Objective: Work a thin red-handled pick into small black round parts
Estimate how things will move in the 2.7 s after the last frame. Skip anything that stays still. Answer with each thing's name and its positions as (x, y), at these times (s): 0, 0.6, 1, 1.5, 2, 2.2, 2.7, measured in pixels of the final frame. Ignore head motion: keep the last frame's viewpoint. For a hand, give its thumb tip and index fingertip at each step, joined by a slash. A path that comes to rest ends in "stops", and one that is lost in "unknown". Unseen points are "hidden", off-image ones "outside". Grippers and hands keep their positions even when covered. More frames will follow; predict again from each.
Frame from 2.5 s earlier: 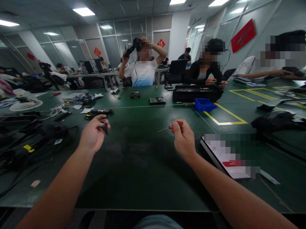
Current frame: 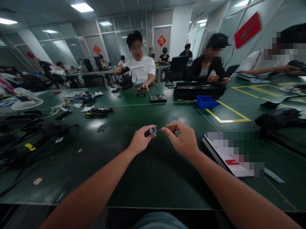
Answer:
thin red-handled pick: (167, 128) (167, 128) (171, 127) (168, 128) (172, 126) stops
small black round insert: (153, 131) (154, 131) (157, 134) (158, 135) (165, 142) (165, 142) hidden
left hand: (155, 135)/(156, 127) (155, 135)/(157, 127) (157, 136)/(160, 129) (158, 138)/(161, 131) (157, 134)/(158, 127) (157, 129)/(156, 126) (166, 145)/(167, 143)
right hand: (164, 128)/(166, 129) (170, 124)/(168, 123) (179, 119)/(175, 123) (172, 121)/(170, 124) (174, 121)/(172, 124) (176, 120)/(173, 123) (176, 119)/(174, 123)

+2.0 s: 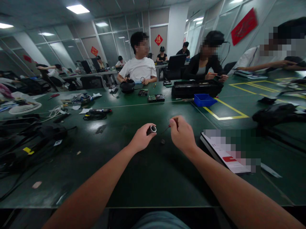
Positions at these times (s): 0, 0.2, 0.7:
left hand: (155, 133)/(156, 126) (155, 129)/(154, 126) (164, 144)/(165, 142)

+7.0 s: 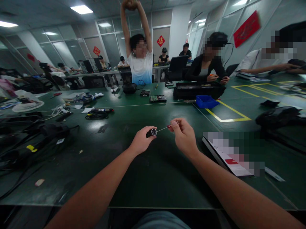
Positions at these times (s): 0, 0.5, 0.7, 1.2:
right hand: (172, 121)/(170, 123) (171, 122)/(169, 124) (167, 123)/(169, 129) (171, 123)/(168, 124)

